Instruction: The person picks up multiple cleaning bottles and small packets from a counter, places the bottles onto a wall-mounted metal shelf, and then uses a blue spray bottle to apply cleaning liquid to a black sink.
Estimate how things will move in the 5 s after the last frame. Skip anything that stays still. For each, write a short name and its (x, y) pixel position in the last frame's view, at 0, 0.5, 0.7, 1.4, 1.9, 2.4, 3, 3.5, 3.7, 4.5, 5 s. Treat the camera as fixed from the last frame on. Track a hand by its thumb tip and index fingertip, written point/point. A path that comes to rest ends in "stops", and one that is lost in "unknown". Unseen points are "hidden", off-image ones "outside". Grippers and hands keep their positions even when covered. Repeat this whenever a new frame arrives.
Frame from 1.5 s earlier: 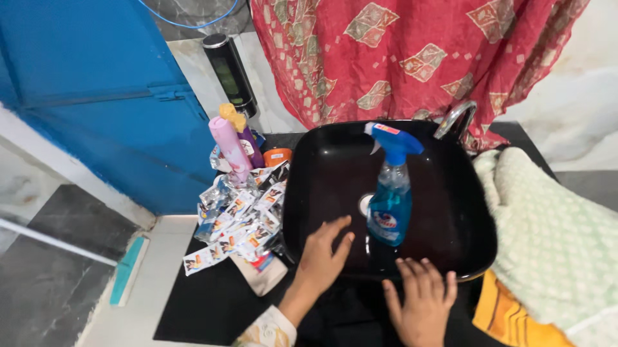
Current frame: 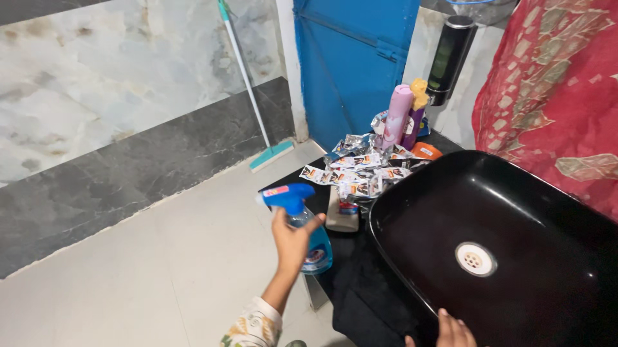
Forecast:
blue spray bottle: (305, 234) (290, 214) (290, 213) (286, 209) (291, 202) (295, 197) (294, 210) (306, 202) (346, 195) (527, 284) (527, 274)
left hand: (323, 215)/(305, 204) (302, 219)/(296, 196) (285, 214)/(288, 194) (269, 198)/(277, 185) (236, 133)/(267, 126) (236, 131)/(272, 129) (250, 194)/(258, 191) (272, 233)/(279, 198) (290, 229)/(298, 191) (395, 256)/(398, 238) (416, 248)/(412, 225)

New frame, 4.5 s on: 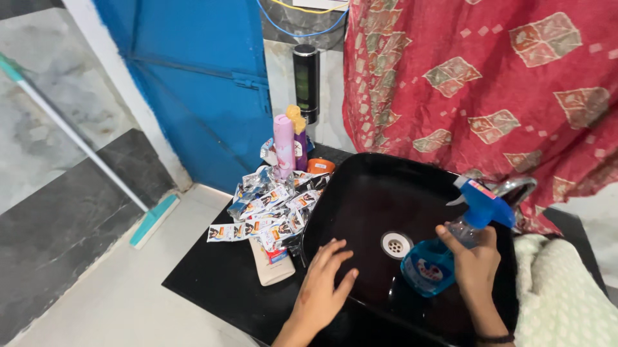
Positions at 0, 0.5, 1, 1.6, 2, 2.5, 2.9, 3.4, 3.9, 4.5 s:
blue spray bottle: (452, 243) (449, 234) (449, 231) (442, 217) (420, 207) (413, 208) (423, 221) (434, 202) (428, 187) (425, 194)
left hand: (354, 273)/(349, 255) (365, 254)/(352, 234) (363, 264)/(353, 243) (359, 272)/(347, 250) (357, 267)/(347, 248) (356, 261)/(352, 247) (358, 264)/(346, 235) (367, 271)/(352, 238) (374, 269)/(354, 235) (376, 277)/(361, 237)
right hand: (441, 227)/(463, 224) (440, 225)/(443, 214) (443, 215)/(430, 185) (445, 204)/(442, 182) (418, 191)/(416, 169) (403, 204)/(405, 190) (426, 246)/(410, 215) (426, 218)/(424, 201) (422, 208)/(417, 190) (431, 252)/(438, 220)

